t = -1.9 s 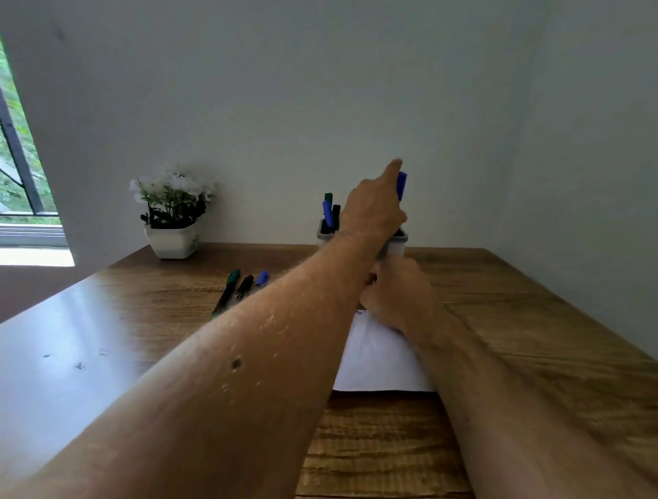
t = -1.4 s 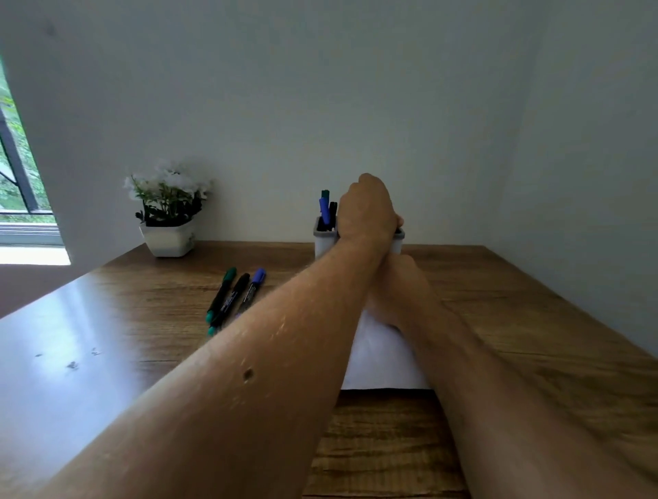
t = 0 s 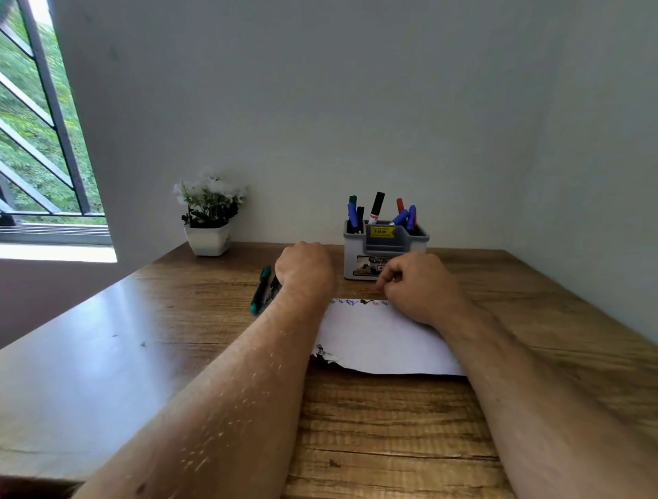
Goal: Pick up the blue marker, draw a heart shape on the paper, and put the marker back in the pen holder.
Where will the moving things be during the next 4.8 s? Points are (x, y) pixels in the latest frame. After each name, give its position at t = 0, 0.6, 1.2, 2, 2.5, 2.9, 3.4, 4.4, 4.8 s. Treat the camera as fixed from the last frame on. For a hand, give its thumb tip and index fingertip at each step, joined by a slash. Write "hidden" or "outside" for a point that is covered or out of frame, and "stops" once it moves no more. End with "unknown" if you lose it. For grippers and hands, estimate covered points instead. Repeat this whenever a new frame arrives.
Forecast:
thin blue-capped marker: hidden hidden (371, 224) (394, 228) (420, 255) (444, 257) (430, 265) (424, 268) (436, 259)
left hand: (311, 267)/(310, 264) (318, 244)/(322, 242) (369, 198)/(363, 169) (370, 205)/(376, 210) (328, 232)/(343, 234) (330, 243)/(338, 252) (342, 244)/(342, 255) stops
right hand: (387, 286)/(375, 287) (386, 286)/(375, 287) (382, 226)/(385, 216) (389, 225)/(390, 245) (416, 231)/(408, 209) (397, 244)/(392, 267) (388, 287)/(396, 293) (386, 288)/(398, 295) (392, 271)/(403, 279)

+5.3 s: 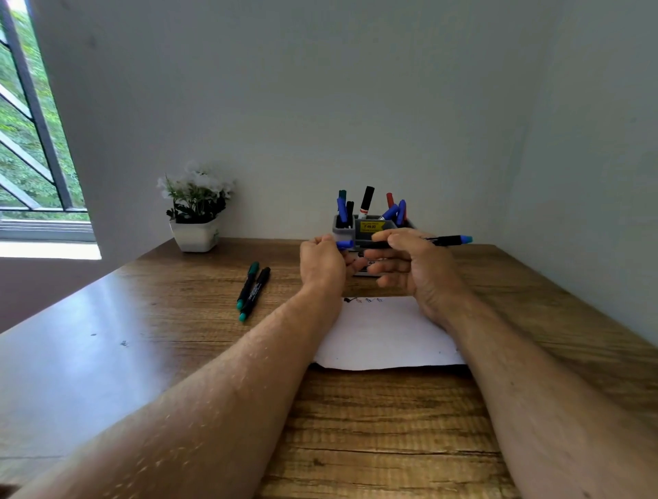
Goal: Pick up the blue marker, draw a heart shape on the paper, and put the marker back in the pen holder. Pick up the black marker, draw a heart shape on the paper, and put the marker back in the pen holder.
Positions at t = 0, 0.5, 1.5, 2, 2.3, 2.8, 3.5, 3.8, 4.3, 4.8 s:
thin blue-capped marker: (422, 242) (410, 238) (366, 248) (367, 235) (346, 205) (348, 186) (347, 203) (347, 210) stops
left hand: (327, 240)/(334, 239) (338, 230)/(350, 233) (340, 221)/(331, 219) (362, 227)/(339, 201) (340, 190)/(319, 152) (347, 192)/(352, 156) (341, 207)/(341, 186) (312, 220)/(317, 221) (285, 253)/(283, 251) (282, 256)/(282, 252)
right hand: (388, 236)/(373, 237) (383, 229)/(386, 232) (369, 248)/(379, 254) (375, 234)/(379, 246) (394, 231)/(390, 227) (384, 241)/(379, 234) (381, 241)/(376, 231) (384, 243)/(378, 233) stops

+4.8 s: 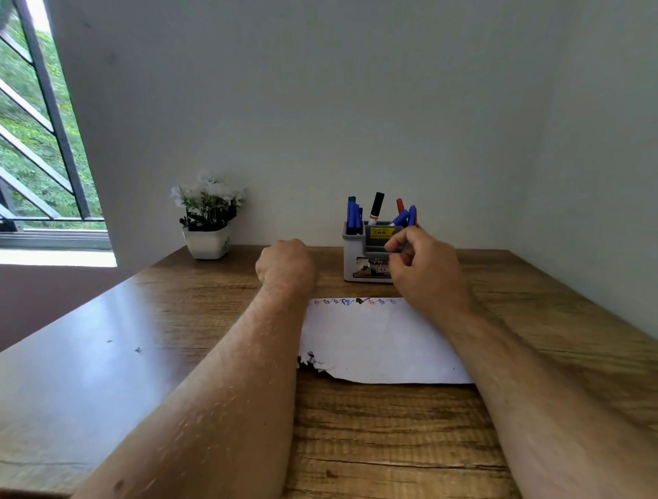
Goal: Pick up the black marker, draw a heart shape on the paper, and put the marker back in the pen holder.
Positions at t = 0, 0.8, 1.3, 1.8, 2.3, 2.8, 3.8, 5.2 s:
black marker with teal end: hidden hidden (330, 221) (393, 232) (397, 228) (404, 225) (439, 249) (436, 266)
left hand: (292, 263)/(292, 259) (306, 261)/(304, 261) (325, 228)/(324, 238) (396, 216)/(391, 223) (397, 209)/(396, 221) (372, 191)/(382, 207) (345, 251)/(361, 251) (354, 245)/(365, 258)
right hand: (394, 251)/(388, 244) (394, 254)/(387, 249) (393, 254)/(387, 248) (387, 228)/(387, 220) (401, 224)/(390, 235) (399, 217)/(400, 250) (403, 228)/(399, 259) (396, 286)/(407, 295)

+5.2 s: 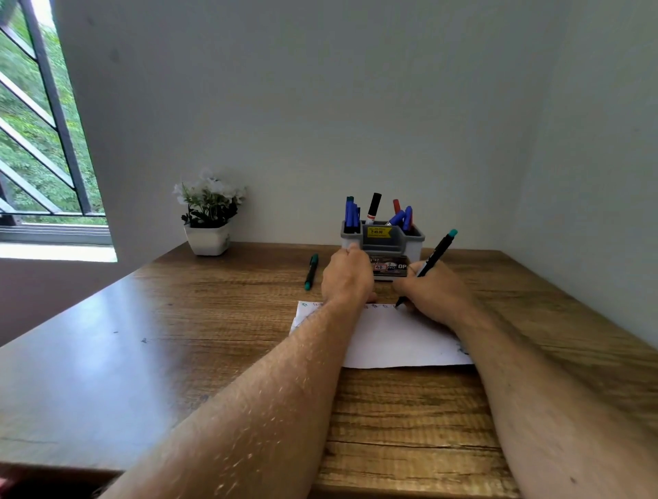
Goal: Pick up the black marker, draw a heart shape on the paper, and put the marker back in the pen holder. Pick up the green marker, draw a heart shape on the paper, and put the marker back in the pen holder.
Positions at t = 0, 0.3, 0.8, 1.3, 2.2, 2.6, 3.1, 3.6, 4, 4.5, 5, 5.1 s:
black marker with teal end: (430, 264) (431, 264) (433, 263) (434, 242) (421, 241) (398, 242) (379, 250) (378, 237) (386, 186) (417, 190) (415, 214) (415, 214)
left hand: (352, 244)/(362, 256) (351, 247)/(361, 257) (348, 252)/(360, 261) (346, 238)/(358, 230) (363, 229)/(368, 236) (355, 226)/(357, 236) (348, 230)/(337, 234) (384, 242)/(348, 208) (391, 206)/(376, 147) (409, 212)/(416, 161) (397, 216)/(398, 202) (391, 217)/(393, 204)
right hand: (391, 283)/(402, 292) (392, 282)/(401, 292) (395, 282)/(406, 289) (389, 246)/(380, 243) (389, 237)/(394, 237) (409, 232)/(386, 233) (385, 247)/(387, 251) (388, 241)/(388, 250) (423, 246)/(420, 245) (403, 260)/(405, 269) (397, 265)/(409, 273) (401, 265)/(408, 275)

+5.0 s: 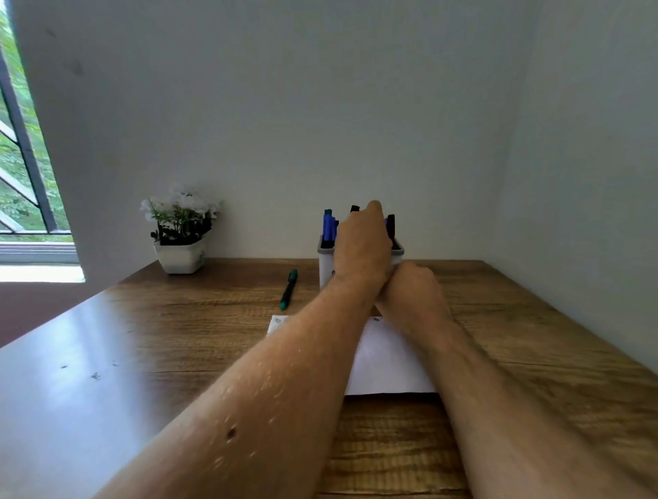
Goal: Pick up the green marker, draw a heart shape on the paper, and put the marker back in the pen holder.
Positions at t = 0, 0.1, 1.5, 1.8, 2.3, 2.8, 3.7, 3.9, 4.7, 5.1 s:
green marker: (289, 289) (289, 289) (312, 229) (348, 222) (405, 238) (379, 240) (433, 262) (432, 274) (422, 280) (420, 278)
left hand: (376, 228)/(376, 214) (369, 231)/(371, 217) (312, 247)/(311, 243) (366, 241)/(363, 231) (395, 263)/(395, 262) (374, 213)/(377, 224) (331, 236)/(343, 249) (345, 244)/(355, 261) (349, 255)/(354, 269) (347, 254)/(352, 270)
right hand: (377, 280)/(389, 289) (380, 281)/(388, 291) (382, 281)/(383, 284) (396, 232)/(388, 224) (405, 215)/(392, 220) (374, 232)/(374, 240) (389, 252)/(386, 276) (386, 284)/(382, 295) (383, 304)/(391, 309) (383, 305)/(391, 310)

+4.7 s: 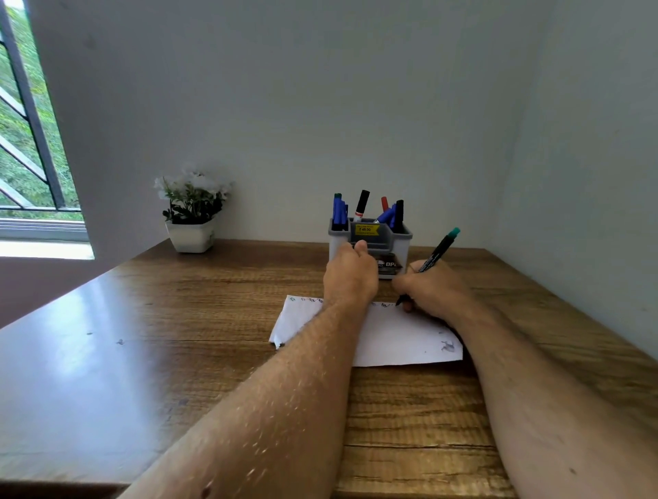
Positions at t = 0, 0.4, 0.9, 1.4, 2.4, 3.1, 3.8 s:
green marker: (431, 262) (429, 261) (441, 250) (443, 242) (397, 229) (342, 194) (344, 203)
left hand: (360, 237)/(363, 252) (357, 237)/(362, 252) (353, 217)/(367, 229) (358, 217)/(364, 221) (353, 213)/(354, 214) (334, 181)/(308, 145) (346, 202)/(339, 175)
right hand: (391, 284)/(400, 289) (391, 286)/(399, 291) (394, 263)/(404, 270) (390, 234)/(395, 234) (392, 227)/(391, 225) (419, 202)/(402, 227) (408, 212)/(392, 246)

